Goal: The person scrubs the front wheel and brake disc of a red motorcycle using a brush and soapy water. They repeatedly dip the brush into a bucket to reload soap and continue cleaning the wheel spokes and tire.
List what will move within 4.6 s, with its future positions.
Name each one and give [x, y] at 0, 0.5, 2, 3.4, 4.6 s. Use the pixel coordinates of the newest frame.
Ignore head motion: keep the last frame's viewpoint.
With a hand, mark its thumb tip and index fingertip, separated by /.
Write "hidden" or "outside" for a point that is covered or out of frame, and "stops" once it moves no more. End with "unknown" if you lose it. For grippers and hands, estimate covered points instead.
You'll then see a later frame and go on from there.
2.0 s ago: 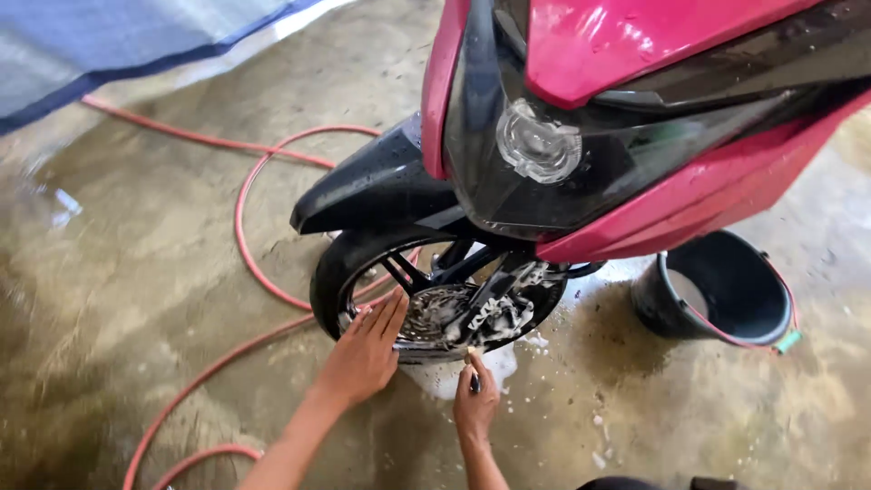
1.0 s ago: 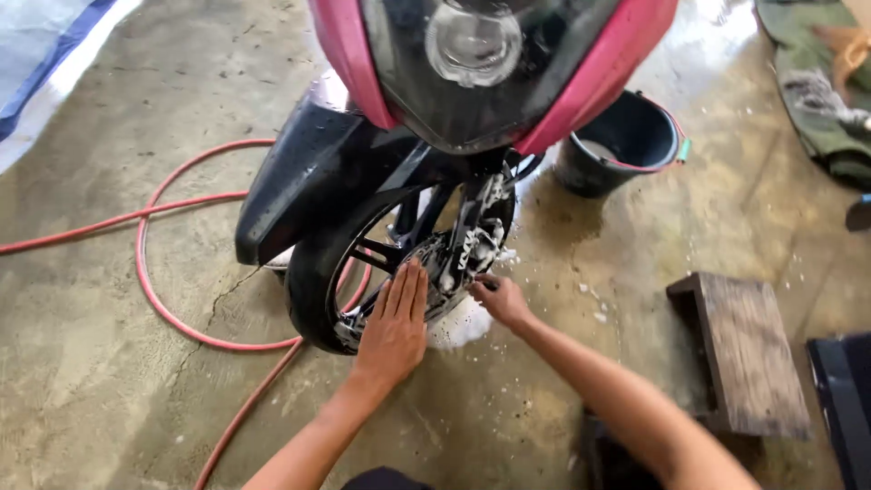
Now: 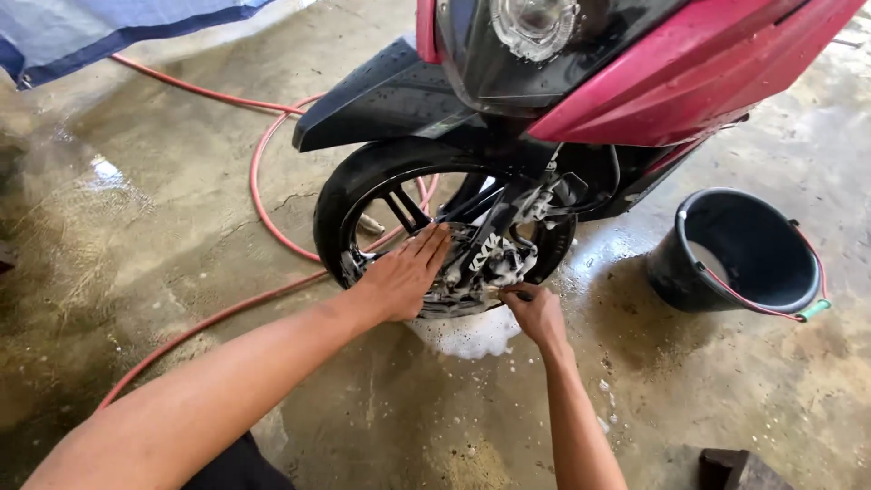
small brush with dark handle and pale bristles: [506, 293] [503, 304] [520, 305] [517, 302] [479, 312]
left hand: [410, 284]/[449, 235] [414, 277]/[449, 236] [393, 301]/[426, 254] [395, 295]/[417, 272] [379, 289]/[415, 275]
right hand: [501, 299]/[500, 291] [496, 309]/[494, 301] [514, 313]/[512, 301] [511, 315]/[505, 305] [478, 331]/[471, 321]

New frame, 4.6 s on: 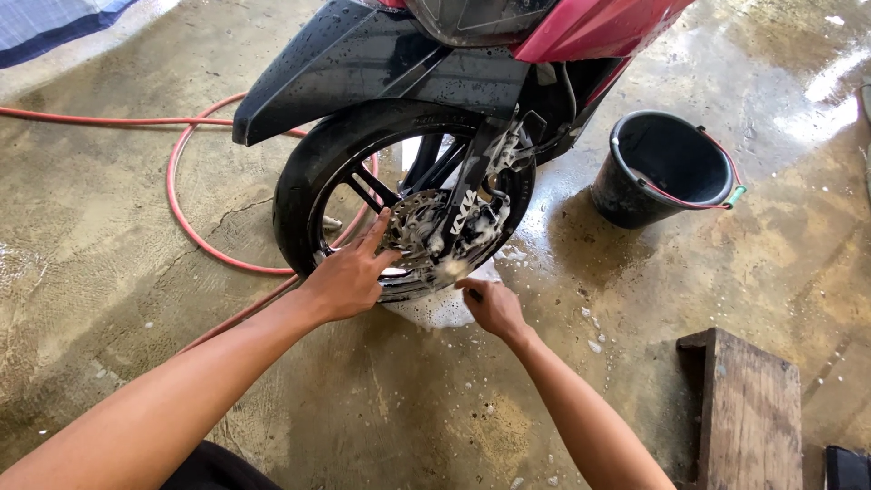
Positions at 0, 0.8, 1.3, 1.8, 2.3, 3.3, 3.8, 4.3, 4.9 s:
small brush with dark handle and pale bristles: [463, 278] [457, 283] [451, 283] [450, 282] [444, 284] [443, 285] [446, 282] [467, 274] [493, 271]
right hand: [466, 295]/[457, 288] [460, 296]/[452, 289] [455, 295]/[446, 288] [454, 296]/[444, 287] [448, 297]/[438, 287] [448, 298]/[441, 294] [451, 292]/[443, 289] [468, 289]/[459, 280] [492, 284]/[482, 272]

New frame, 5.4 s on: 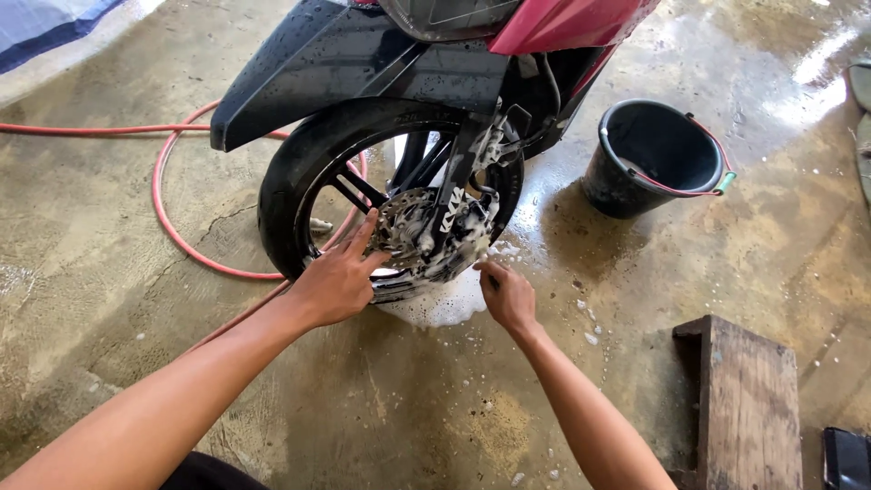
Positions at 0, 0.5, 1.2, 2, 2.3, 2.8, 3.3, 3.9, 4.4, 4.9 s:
small brush with dark handle and pale bristles: [483, 264] [485, 264] [487, 259] [503, 242] [506, 232] [506, 235] [509, 222] [510, 206] [513, 212] [511, 226]
right hand: [482, 275]/[472, 269] [484, 273]/[474, 269] [485, 270]/[476, 266] [501, 254]/[492, 248] [503, 244]/[495, 239] [504, 241]/[496, 234] [503, 233]/[497, 225] [511, 229]/[504, 221] [513, 228]/[507, 220] [509, 237]/[503, 230]

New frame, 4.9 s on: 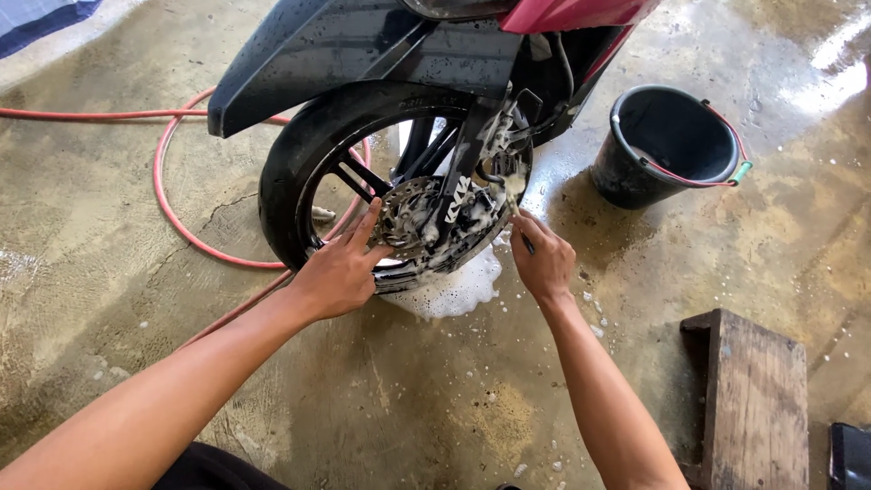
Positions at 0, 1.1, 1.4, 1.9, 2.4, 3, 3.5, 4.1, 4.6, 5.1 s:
small brush with dark handle and pale bristles: [517, 215] [500, 249] [496, 245] [489, 253] [480, 254] [443, 274] [436, 278] [439, 272] [420, 280] [401, 282]
left hand: [361, 273]/[387, 250] [363, 272]/[389, 248] [361, 271]/[388, 247] [362, 273]/[388, 249] [362, 275]/[386, 248] [362, 275]/[387, 250] [363, 278]/[388, 251] [366, 277]/[389, 251] [358, 255]/[384, 252] [356, 250]/[384, 250]
right hand: [515, 227]/[508, 219] [496, 254]/[489, 245] [494, 253]/[489, 247] [490, 257]/[481, 252] [481, 262]/[471, 255] [448, 285]/[441, 279] [443, 288]/[434, 282] [445, 287]/[433, 281] [423, 294]/[413, 287] [409, 294]/[397, 288]

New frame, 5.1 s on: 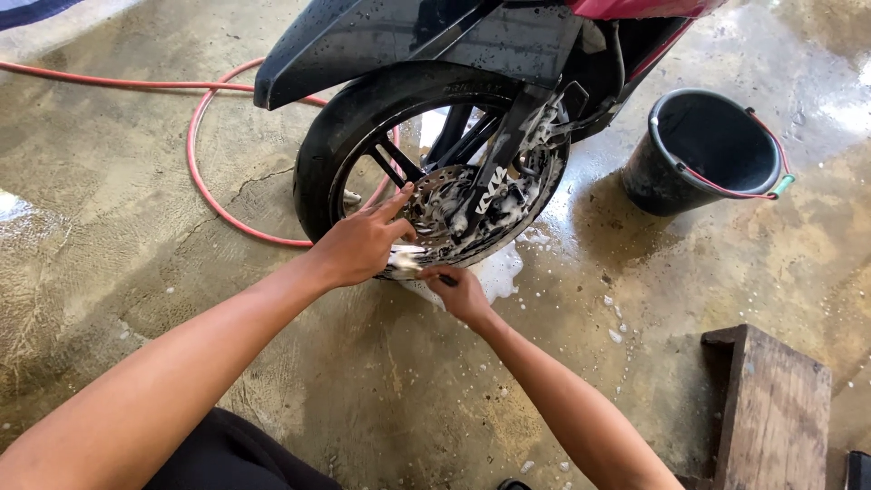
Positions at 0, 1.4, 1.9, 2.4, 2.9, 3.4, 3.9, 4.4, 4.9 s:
small brush with dark handle and pale bristles: [423, 269] [404, 256] [408, 251] [405, 250] [418, 262] [430, 264] [456, 267] [469, 265] [475, 259]
left hand: [386, 233]/[413, 236] [354, 193]/[361, 127] [352, 189]/[368, 128] [353, 187]/[362, 128] [356, 200]/[363, 130] stops
right hand: [430, 283]/[419, 276] [403, 267]/[397, 259] [408, 261]/[404, 255] [406, 258]/[400, 252] [419, 273]/[409, 267] [434, 280]/[426, 271] [461, 281]/[451, 275] [474, 281]/[466, 272] [475, 270]/[466, 261]

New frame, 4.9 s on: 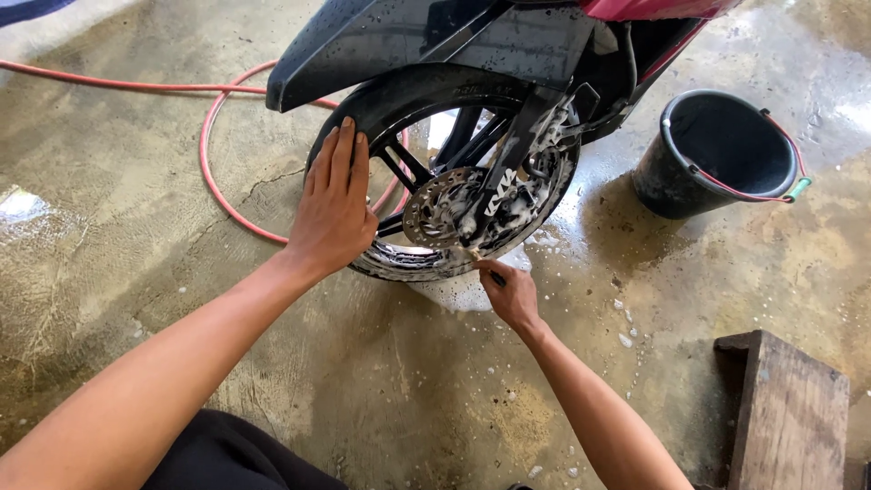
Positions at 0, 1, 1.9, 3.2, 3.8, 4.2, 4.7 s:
small brush with dark handle and pale bristles: [482, 264] [479, 262] [452, 266] [408, 255] [441, 261] [447, 261] [473, 267]
right hand: [482, 275]/[473, 266] [478, 273]/[468, 263] [455, 279]/[446, 271] [412, 261]/[404, 251] [441, 269]/[436, 263] [444, 272]/[440, 265] [478, 278]/[468, 271]

